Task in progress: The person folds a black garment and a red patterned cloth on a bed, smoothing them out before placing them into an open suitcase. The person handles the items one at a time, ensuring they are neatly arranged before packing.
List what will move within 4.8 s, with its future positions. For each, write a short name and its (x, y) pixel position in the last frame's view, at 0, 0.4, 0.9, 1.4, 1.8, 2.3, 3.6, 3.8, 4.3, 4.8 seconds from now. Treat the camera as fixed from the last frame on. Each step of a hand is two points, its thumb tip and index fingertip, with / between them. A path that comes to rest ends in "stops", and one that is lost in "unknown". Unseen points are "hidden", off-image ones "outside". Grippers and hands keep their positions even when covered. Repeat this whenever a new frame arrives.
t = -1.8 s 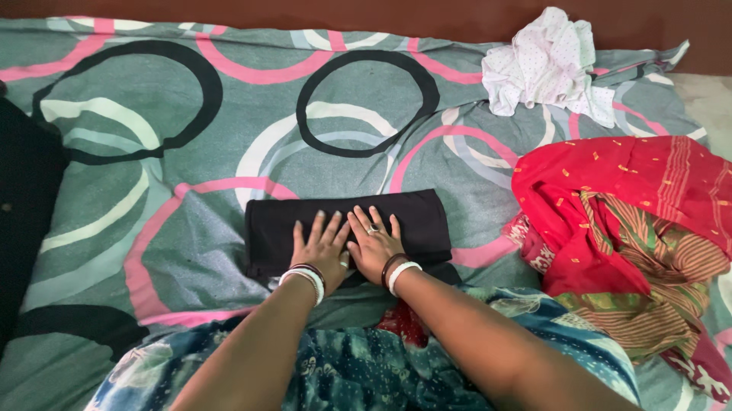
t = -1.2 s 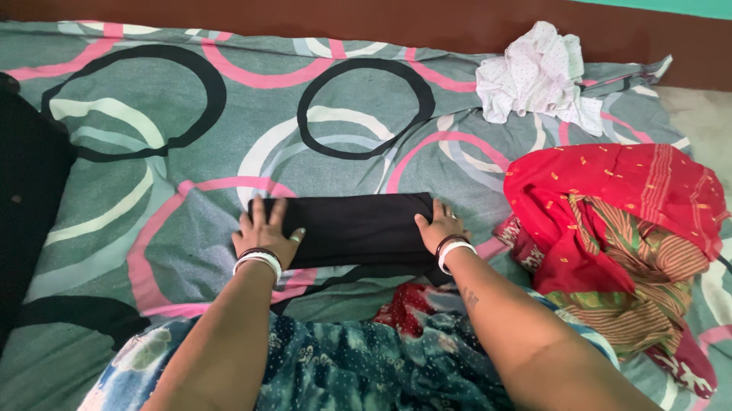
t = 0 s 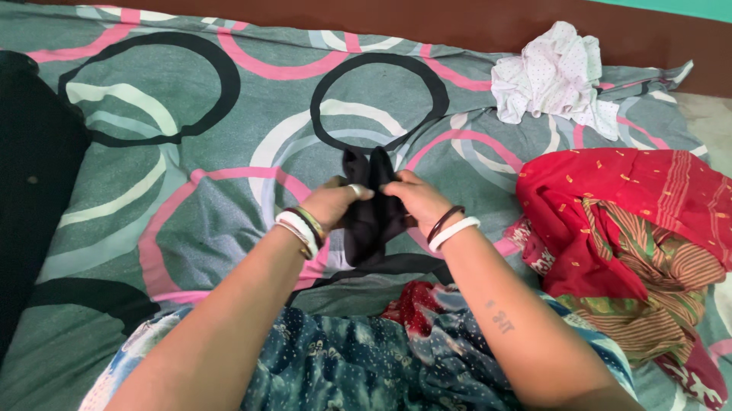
black garment: (368, 208) (368, 157) (349, 226) (350, 227) (347, 225) (352, 229) (341, 242) stops
left hand: (368, 190)/(363, 187) (321, 149)/(361, 167) (333, 227)/(308, 197) (347, 227)/(332, 191) (334, 225)/(302, 188) (341, 243)/(305, 209) (353, 245)/(354, 212) (329, 231)/(321, 201) (372, 240)/(364, 206) (347, 235)/(332, 203)
right hand: (386, 188)/(385, 186) (379, 193)/(387, 150) (357, 234)/(349, 218) (353, 229)/(358, 199) (370, 232)/(376, 206) (374, 231)/(390, 209) (353, 235)/(357, 207) (360, 236)/(366, 208) (343, 251)/(347, 214) (357, 236)/(367, 205)

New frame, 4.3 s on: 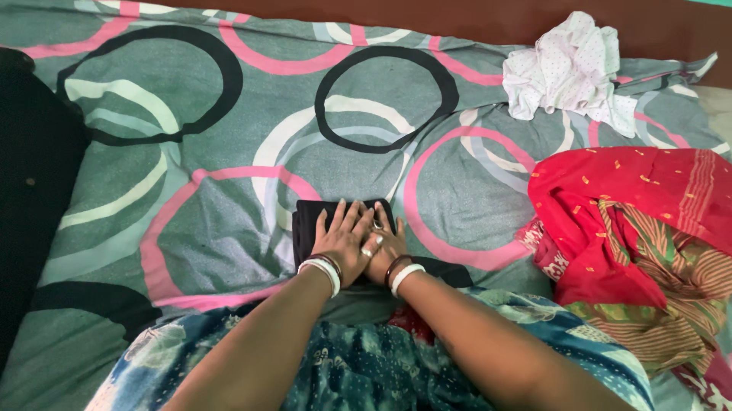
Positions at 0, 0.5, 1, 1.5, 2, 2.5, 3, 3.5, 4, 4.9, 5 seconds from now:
black garment: (345, 241) (343, 238) (346, 238) (343, 237) (345, 236) (340, 238) (343, 237) (341, 237) (346, 238) (351, 227) (343, 220)
left hand: (379, 241)/(370, 206) (352, 236)/(337, 203) (373, 235)/(365, 204) (336, 222)/(319, 191) (371, 232)/(360, 203) (327, 223)/(306, 193) (373, 238)/(360, 204) (317, 216)/(287, 189) (370, 236)/(357, 203) (327, 221)/(327, 222) (308, 210)/(316, 204)
right hand: (349, 251)/(353, 213) (363, 236)/(373, 204) (352, 244)/(357, 209) (371, 229)/(384, 201) (347, 242)/(349, 208) (368, 228)/(382, 201) (348, 243)/(352, 208) (377, 228)/(395, 202) (356, 235)/(362, 207) (388, 223)/(377, 214) (387, 219)/(376, 212)

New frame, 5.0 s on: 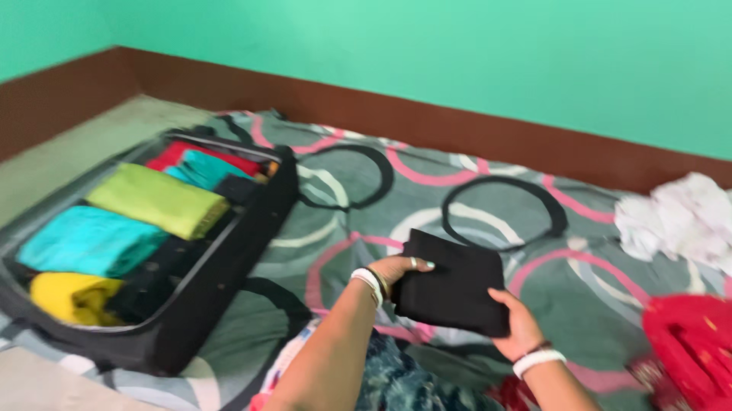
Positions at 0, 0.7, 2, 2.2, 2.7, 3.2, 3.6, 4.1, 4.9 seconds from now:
black garment: (451, 283) (242, 197) (182, 162) (205, 164) stops
red sari with striped gold border: (692, 352) (692, 352) (692, 352) (692, 352) (692, 352) outside outside (556, 262) (479, 249)
left hand: (429, 265)/(432, 264) (248, 189)/(236, 147) (194, 180)/(181, 168) (190, 191)/(175, 179) (299, 226)/(273, 213) (408, 325)/(411, 302) (405, 328)/(405, 310) (409, 328)/(408, 304) (418, 327)/(417, 301)
right hand: (490, 291)/(480, 284) (290, 220)/(289, 181) (210, 225)/(209, 197) (222, 256)/(226, 221) (478, 298)/(470, 278) (683, 393)/(717, 367) outside (462, 332)/(452, 304) (468, 308)/(498, 277)

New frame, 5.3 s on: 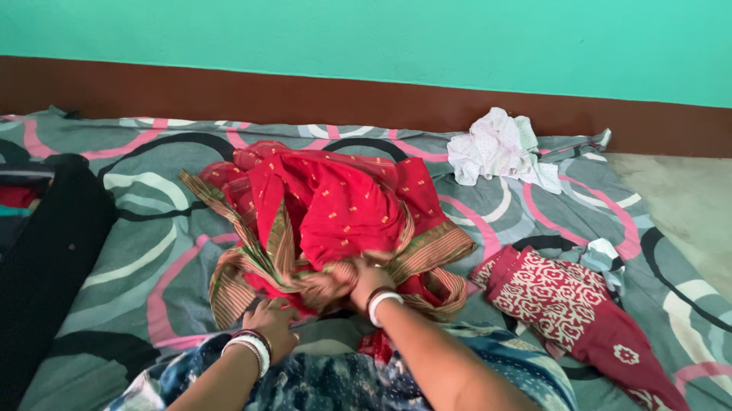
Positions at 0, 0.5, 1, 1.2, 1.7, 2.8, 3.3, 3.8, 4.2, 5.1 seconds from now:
red sari with striped gold border: (329, 232) (512, 143) (495, 193) stops
maroon cloth with white floral pattern: (572, 314) (572, 314) (577, 317) (551, 290) (364, 279) (331, 283) (329, 331) (328, 175) (327, 270) (327, 276)
left hand: (298, 337)/(297, 317) (293, 341)/(295, 320) (294, 337)/(294, 319) (300, 332)/(300, 311) (295, 311)/(261, 274) (246, 273)/(249, 255) (201, 228)/(183, 193) (194, 152)/(203, 133) (228, 321)/(240, 311) (311, 287)/(315, 256)
right hand: (352, 287)/(350, 251) (574, 140)/(599, 138) (516, 282)/(524, 283) (499, 230)/(501, 232) (313, 360)/(293, 333) (417, 249)/(416, 243) (483, 199)/(482, 185) (459, 143)/(457, 130) (425, 299)/(421, 294) (318, 282)/(318, 256)

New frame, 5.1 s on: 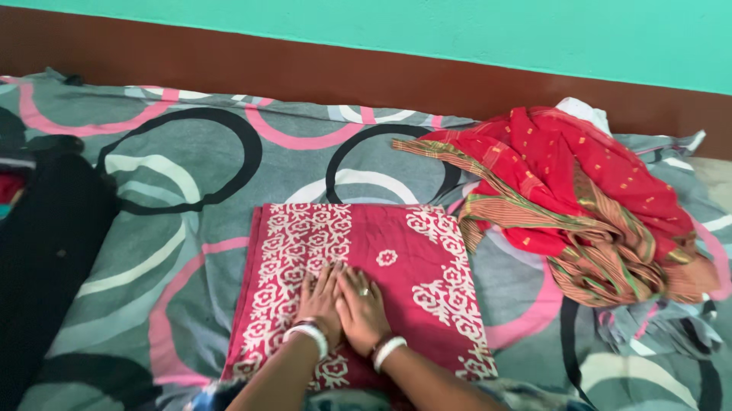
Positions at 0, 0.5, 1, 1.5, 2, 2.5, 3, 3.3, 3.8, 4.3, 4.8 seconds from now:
maroon cloth with white floral pattern: (359, 291) (341, 288) (335, 290) (337, 293) (339, 294) (338, 293) (346, 296) (341, 283) (329, 284) (337, 289) (341, 288)
left hand: (337, 297)/(343, 261) (262, 243)/(243, 223) (296, 237)/(290, 208) (272, 242)/(267, 204) (269, 232)/(267, 205) (266, 234)/(267, 205) (259, 217)/(249, 191) (239, 197)/(238, 188) (308, 238)/(311, 211) (265, 230)/(261, 205) (262, 231)/(261, 205)
right hand: (346, 293)/(347, 262) (416, 235)/(433, 219) (366, 234)/(372, 211) (272, 259)/(282, 225) (422, 216)/(436, 200) (361, 237)/(371, 208) (442, 215)/(452, 211) (442, 194)/(449, 193) (328, 232)/(333, 208) (396, 220)/(410, 205) (388, 215)/(403, 197)

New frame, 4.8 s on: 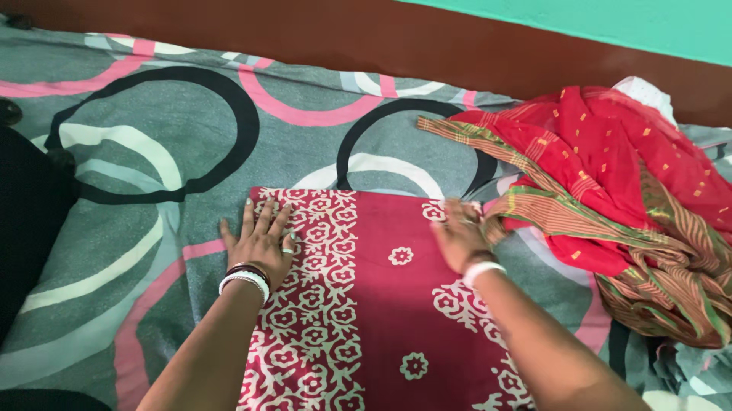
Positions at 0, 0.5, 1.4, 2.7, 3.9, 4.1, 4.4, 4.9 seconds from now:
maroon cloth with white floral pattern: (377, 303) (381, 299) (397, 282) (394, 277) (382, 270) (385, 281) (395, 321) (399, 302)
left hand: (287, 235)/(286, 204) (376, 272)/(362, 240) (395, 328)/(381, 290) (289, 380)/(293, 348) (299, 332)/(291, 317) (283, 354)/(293, 326) (287, 395)/(276, 376) (287, 272)/(281, 250)
right hand: (432, 220)/(447, 198) (376, 271)/(378, 235) (403, 329)/(402, 285) (489, 318)/(484, 307) (508, 333)/(490, 319) (509, 336)/(497, 322) (533, 353)/(533, 354) (520, 263)/(522, 249)

